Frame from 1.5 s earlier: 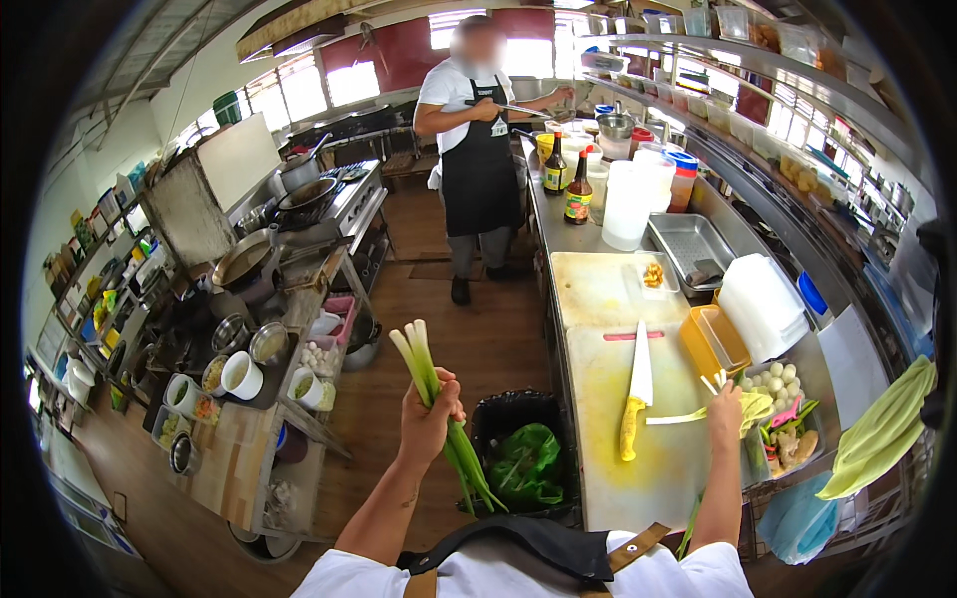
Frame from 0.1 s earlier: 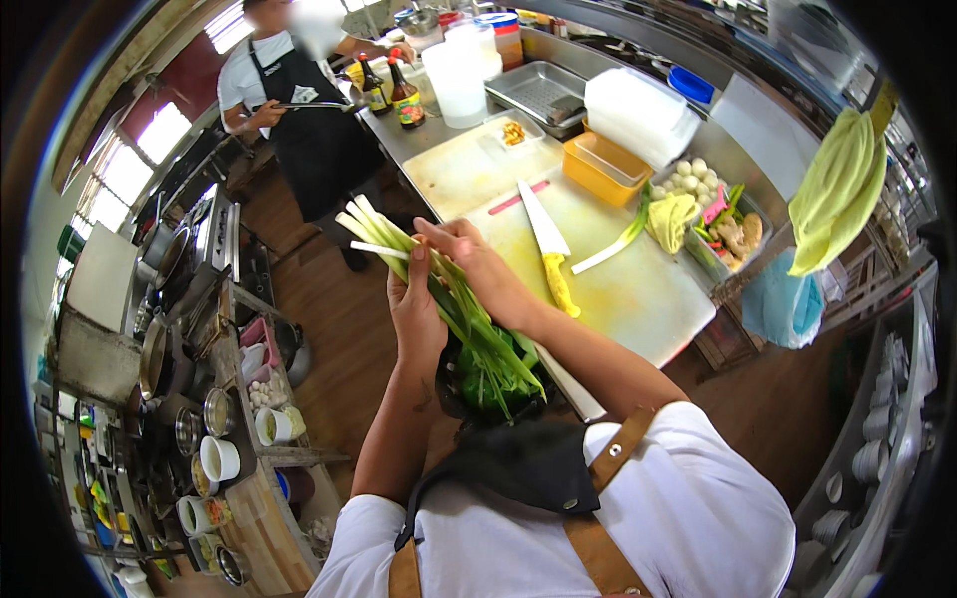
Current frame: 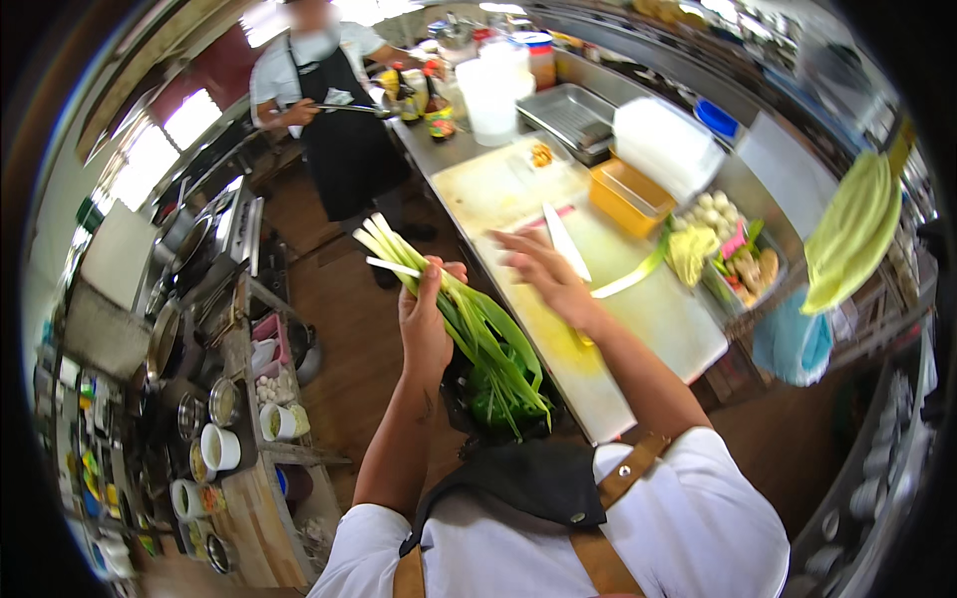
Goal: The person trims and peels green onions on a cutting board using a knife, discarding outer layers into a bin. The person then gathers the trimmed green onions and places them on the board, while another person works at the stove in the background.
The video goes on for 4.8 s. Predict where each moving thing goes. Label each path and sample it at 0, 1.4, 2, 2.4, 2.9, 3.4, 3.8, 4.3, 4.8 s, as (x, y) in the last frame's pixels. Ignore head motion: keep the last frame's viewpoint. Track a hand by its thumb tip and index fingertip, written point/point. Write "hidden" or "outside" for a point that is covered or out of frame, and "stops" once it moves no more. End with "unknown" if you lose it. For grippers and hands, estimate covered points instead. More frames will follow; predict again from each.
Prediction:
bunch of green onions: (453, 306) (385, 355) (436, 279) (546, 238) stops
yellow-handled knife: (570, 262) (572, 269) (624, 288) (670, 301) (673, 309) stops
small blue tool: hidden hidden hidden hidden hidden hidden (721, 33) outside outside
left hand: (427, 268)/(433, 263) (404, 354)/(382, 322) (503, 302)/(534, 288) (599, 306)/(618, 273) (601, 311)/(597, 274) (601, 310)/(595, 278) stops
right hand: (517, 261)/(497, 233) (551, 300)/(572, 274) (643, 351)/(656, 320) (673, 367)/(692, 341) (687, 32)/(693, 35) (699, 35)/(695, 32) (698, 53)/(698, 46) (716, 23)/(706, 4) unknown

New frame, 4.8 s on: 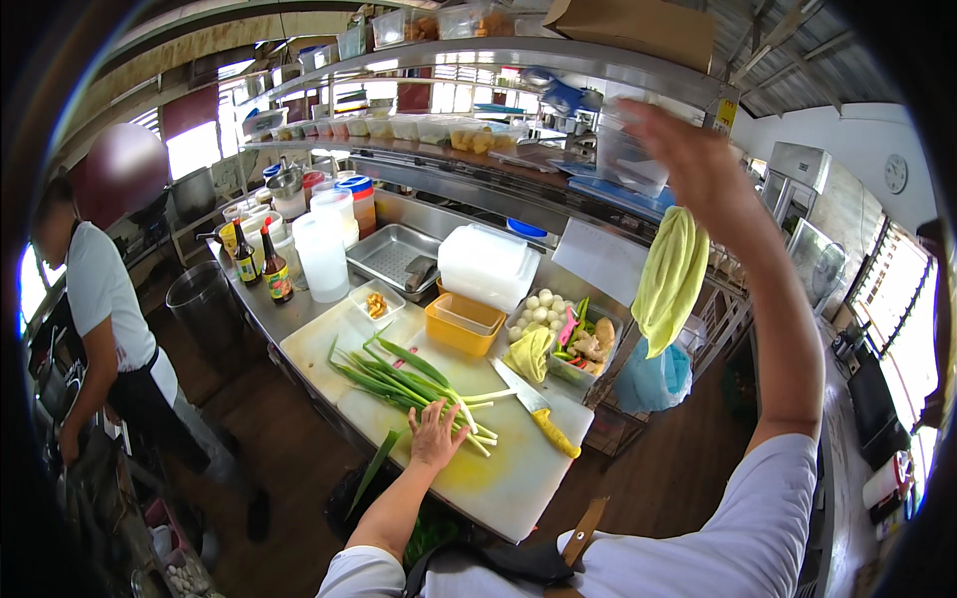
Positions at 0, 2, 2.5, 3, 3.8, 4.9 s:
bunch of green onions: (410, 386) (439, 393) stops
small blue tool: (562, 96) (727, 205) hidden hidden hidden hidden
left hand: (467, 429)/(456, 406) (420, 449)/(402, 437) (442, 441)/(422, 431) (442, 439)/(422, 430) (445, 444)/(425, 430) (451, 418)/(432, 399)
right hand: (649, 134)/(627, 97) (757, 220)/(748, 213) (695, 171)/(693, 162) unknown

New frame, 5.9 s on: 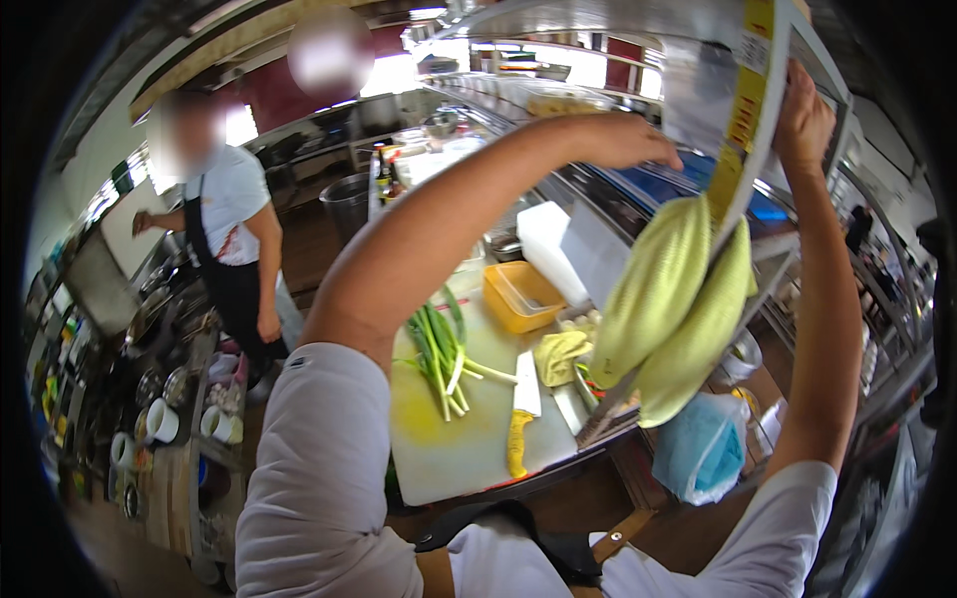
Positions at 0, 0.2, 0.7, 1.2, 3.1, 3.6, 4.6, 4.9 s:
large clear plastic tub: (715, 93) (729, 114) (727, 104) (704, 126) hidden (731, 128) hidden hidden
left hand: (668, 156)/(671, 163) (625, 119)/(632, 120) (596, 136)/(604, 140) (604, 140)/(617, 143) (526, 167)/(523, 136) (430, 393)/(421, 364) (449, 422)/(449, 409) (409, 405)/(406, 406)
right hand: (800, 78)/(778, 61) (810, 93)/(783, 75) (812, 81)/(788, 74) (762, 113)/(755, 112) (837, 224)/(846, 217) (600, 459)/(607, 438) (465, 468)/(464, 447) (470, 466)/(467, 445)

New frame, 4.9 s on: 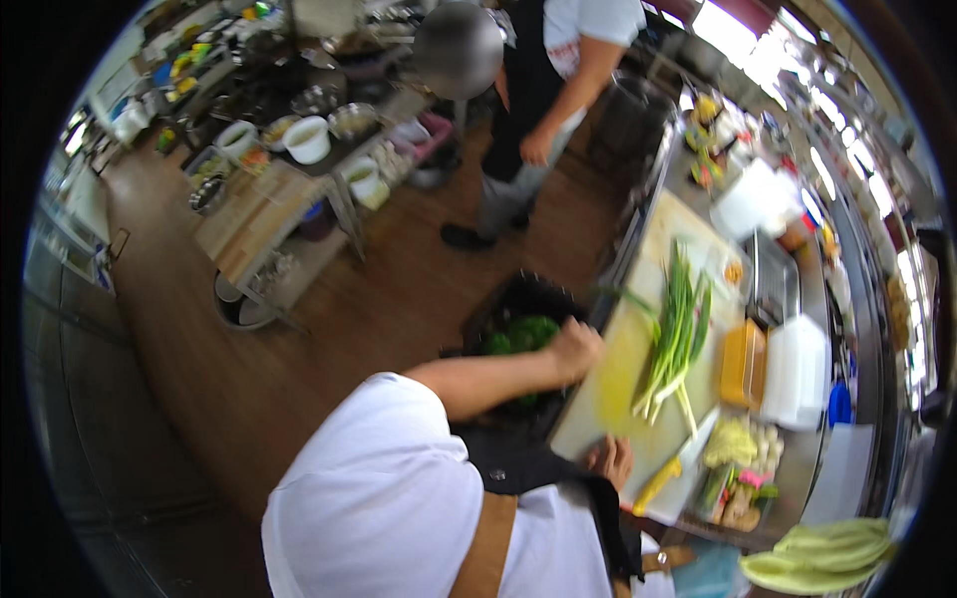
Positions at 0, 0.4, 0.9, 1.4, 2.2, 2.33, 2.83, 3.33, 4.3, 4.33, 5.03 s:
left hand: (593, 353)/(588, 351) (490, 367)/(488, 364) (426, 398)/(432, 381) (444, 398)/(431, 396) (438, 406)/(442, 393) (438, 401)/(438, 394) (457, 391)/(446, 389) (453, 387)/(442, 389) (369, 455)/(365, 457) (369, 453)/(364, 456) (342, 398)/(343, 404)
right hand: (595, 453)/(610, 436) (602, 444)/(609, 435) (616, 442)/(614, 442) (621, 443)/(617, 441) (627, 442)/(621, 443) (626, 442)/(621, 442) (627, 442)/(621, 444) (620, 447)/(618, 448) (616, 440)/(615, 447) (614, 438)/(614, 446) (463, 371)/(477, 377)

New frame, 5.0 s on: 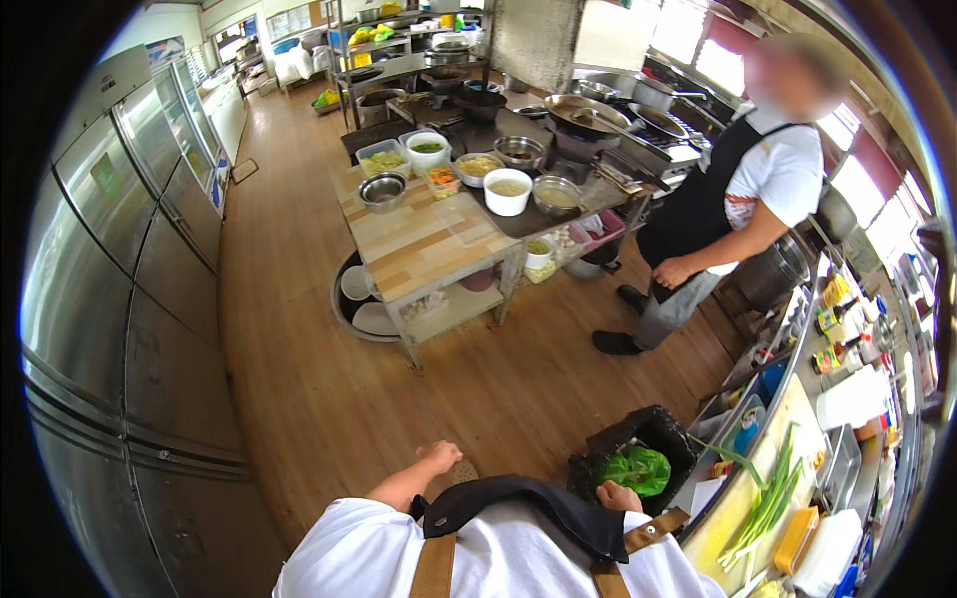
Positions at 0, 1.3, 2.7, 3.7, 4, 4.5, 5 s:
left hand: (458, 456)/(454, 460) (255, 427)/(259, 436) (323, 150)/(325, 150) (458, 110)/(459, 115) (464, 108)/(465, 115) (426, 114)/(432, 118) (389, 119)/(385, 130)
right hand: (601, 485)/(606, 492) (384, 334)/(391, 337) (361, 137)/(363, 143) (483, 116)/(484, 122) (488, 122)/(487, 130) (459, 125)/(462, 129) (370, 106)/(376, 109)

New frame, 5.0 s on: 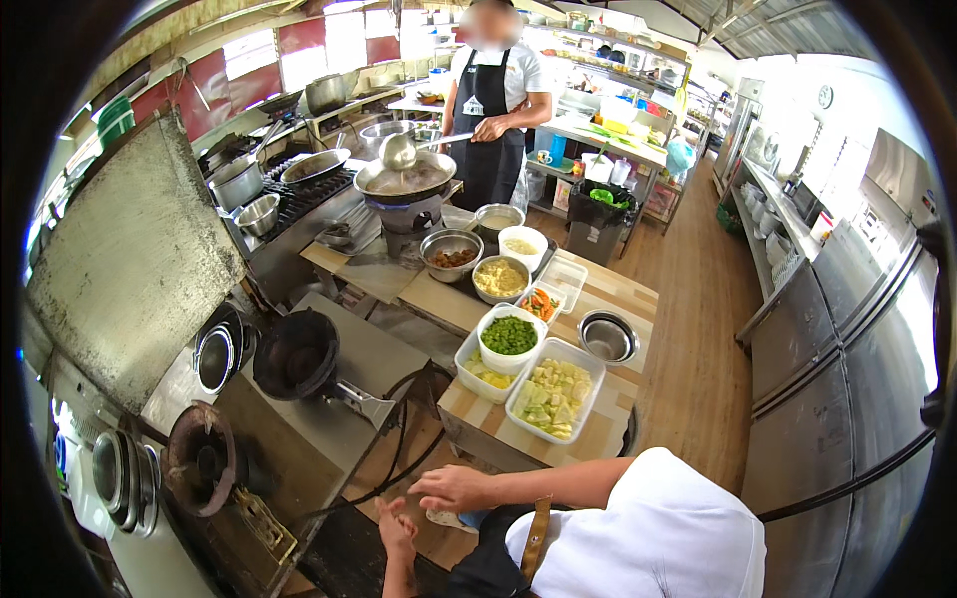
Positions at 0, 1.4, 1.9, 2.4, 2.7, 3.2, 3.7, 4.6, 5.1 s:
left hand: (377, 501)/(404, 501) (792, 399)/(785, 397) (770, 297)/(764, 302) (732, 239)/(727, 237) (695, 209)/(686, 204) (634, 159)/(620, 151) (626, 148)/(614, 140) (627, 110)/(630, 104) (638, 158)/(638, 154)
right hand: (425, 505)/(416, 497) (754, 469)/(751, 470) (766, 401)/(764, 405) (759, 335)/(758, 339) (742, 268)/(741, 273) (710, 234)/(709, 239) (678, 165)/(675, 162) (679, 158)/(674, 159) (670, 160)/(664, 159)

